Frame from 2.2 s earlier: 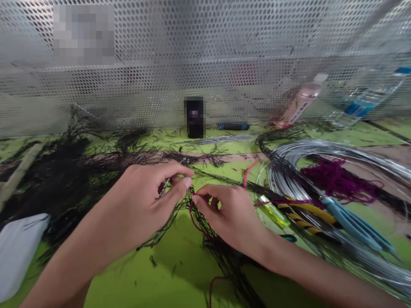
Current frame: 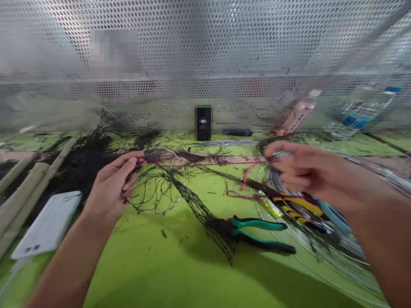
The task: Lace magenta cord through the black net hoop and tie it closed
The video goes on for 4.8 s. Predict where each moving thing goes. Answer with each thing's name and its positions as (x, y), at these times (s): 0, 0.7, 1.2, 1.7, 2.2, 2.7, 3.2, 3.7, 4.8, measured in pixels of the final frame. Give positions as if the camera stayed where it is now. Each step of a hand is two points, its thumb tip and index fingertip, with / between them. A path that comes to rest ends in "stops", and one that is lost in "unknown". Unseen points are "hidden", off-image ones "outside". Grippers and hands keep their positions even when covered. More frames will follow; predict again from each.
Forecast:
black net on wire hoop: (166, 181) (186, 204) (195, 212) (204, 233) (204, 241) (190, 246) (218, 229) (219, 234) (225, 235)
magenta cord: (205, 163) (209, 196) (209, 196) (209, 196) (209, 196) (209, 196) (208, 236) (206, 235) (217, 232)
green-handled pliers: (244, 233) (240, 227) (236, 223) (217, 188) (195, 179) (198, 181) stops
left hand: (140, 162)/(144, 155) (175, 181)/(180, 175) (194, 215)/(200, 216) (203, 225)/(206, 227) (206, 226)/(209, 233) (207, 210)/(202, 210) (231, 202)/(227, 195) (213, 203)/(214, 191) (203, 187)/(191, 183)
right hand: (274, 159)/(265, 157) (208, 209)/(208, 205) (244, 233)/(235, 224) (220, 199)/(210, 189) (200, 196)/(184, 192) (222, 238)/(210, 214) (230, 201)/(223, 199) (221, 207)/(230, 219) (234, 190)/(222, 198)

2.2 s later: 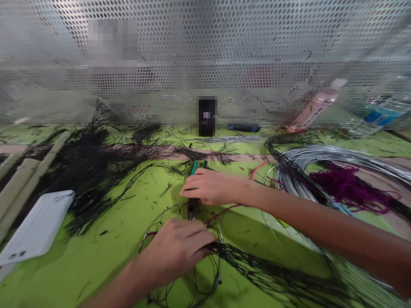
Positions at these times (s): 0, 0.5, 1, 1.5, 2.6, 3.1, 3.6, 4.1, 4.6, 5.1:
black net on wire hoop: (205, 257) (189, 264) (221, 242) (224, 253) (231, 253) (231, 248) (233, 250) (230, 248) (233, 255) (231, 247)
magenta cord: (225, 211) (225, 211) (205, 241) (203, 236) (215, 237) (220, 228) (215, 233) (220, 222) (213, 233) (213, 230)
left hand: (208, 238)/(212, 246) (210, 221)/(204, 220) (238, 215)/(232, 203) (217, 219)/(219, 202) (205, 197)/(191, 191) (228, 232)/(222, 228) (224, 235)/(218, 238) (217, 236)/(215, 239) (207, 219)/(207, 216) (210, 231)/(207, 222)
right hand: (201, 200)/(184, 195) (225, 250)/(212, 221) (236, 210)/(227, 205) (226, 220)/(235, 233) (243, 201)/(226, 208) unknown

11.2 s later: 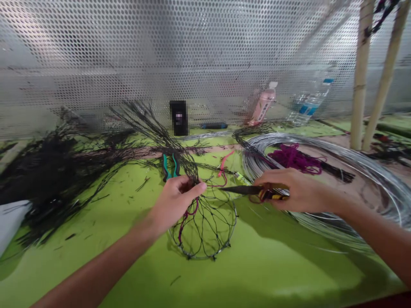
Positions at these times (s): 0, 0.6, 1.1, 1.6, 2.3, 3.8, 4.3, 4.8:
black net on wire hoop: (203, 212) (204, 204) (205, 206) (205, 206) (206, 203) (202, 196) (204, 195) (215, 200)
magenta cord: (189, 211) (191, 210) (189, 202) (192, 165) (185, 176) (184, 185) (172, 184) (197, 206)
yellow and black long-nose pliers: (260, 192) (264, 196) (246, 190) stops
left hand: (207, 184)/(204, 191) (208, 175)/(203, 185) (188, 174)/(192, 160) (171, 143)/(181, 139) (169, 173)/(174, 167) (205, 168)/(199, 168) (198, 166)/(193, 167) (203, 185)/(213, 176)
right hand: (274, 190)/(253, 189) (273, 198)/(257, 190) (277, 162)/(272, 164) (245, 177)/(245, 174) (213, 158)/(224, 171) (200, 176)/(204, 158) (217, 157)/(220, 157) (205, 175)/(199, 158)

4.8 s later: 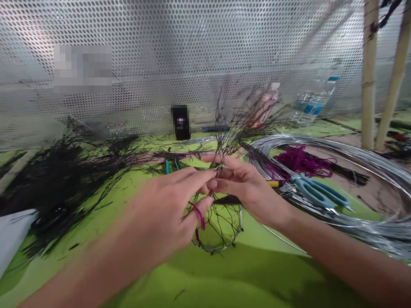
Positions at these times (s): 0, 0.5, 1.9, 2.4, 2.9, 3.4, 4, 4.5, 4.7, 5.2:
black net on wire hoop: (218, 214) (206, 210) (208, 217) (207, 219) (204, 216) (197, 215) (198, 213) (197, 214) (198, 212) (201, 212)
magenta cord: (200, 216) (205, 216) (201, 213) (200, 220) (197, 204) (199, 215) (201, 217) (203, 218) stops
right hand: (208, 183)/(201, 165) (218, 171)/(216, 164) (214, 195)/(208, 172) (204, 200)/(213, 170) (206, 190)/(200, 187) (209, 184)/(210, 188) (209, 190)/(211, 192) (208, 189)/(211, 195) (208, 187)/(211, 192) (209, 189)/(213, 196)

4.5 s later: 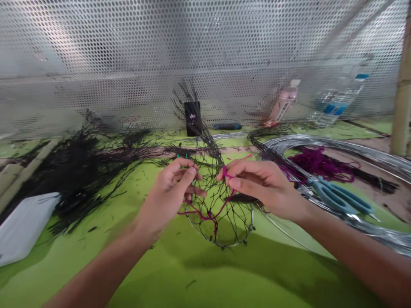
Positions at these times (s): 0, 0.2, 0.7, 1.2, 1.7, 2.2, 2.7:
left hand: (199, 170)/(197, 172) (204, 176)/(201, 173) (216, 188)/(205, 177) (214, 189)/(208, 184) (209, 189)/(219, 186) stops
right hand: (226, 182)/(228, 188) (226, 180)/(227, 186) (227, 182)/(229, 190) (226, 190)/(230, 200) (220, 187)/(221, 196) (220, 187)/(220, 195) (220, 188)/(218, 192)

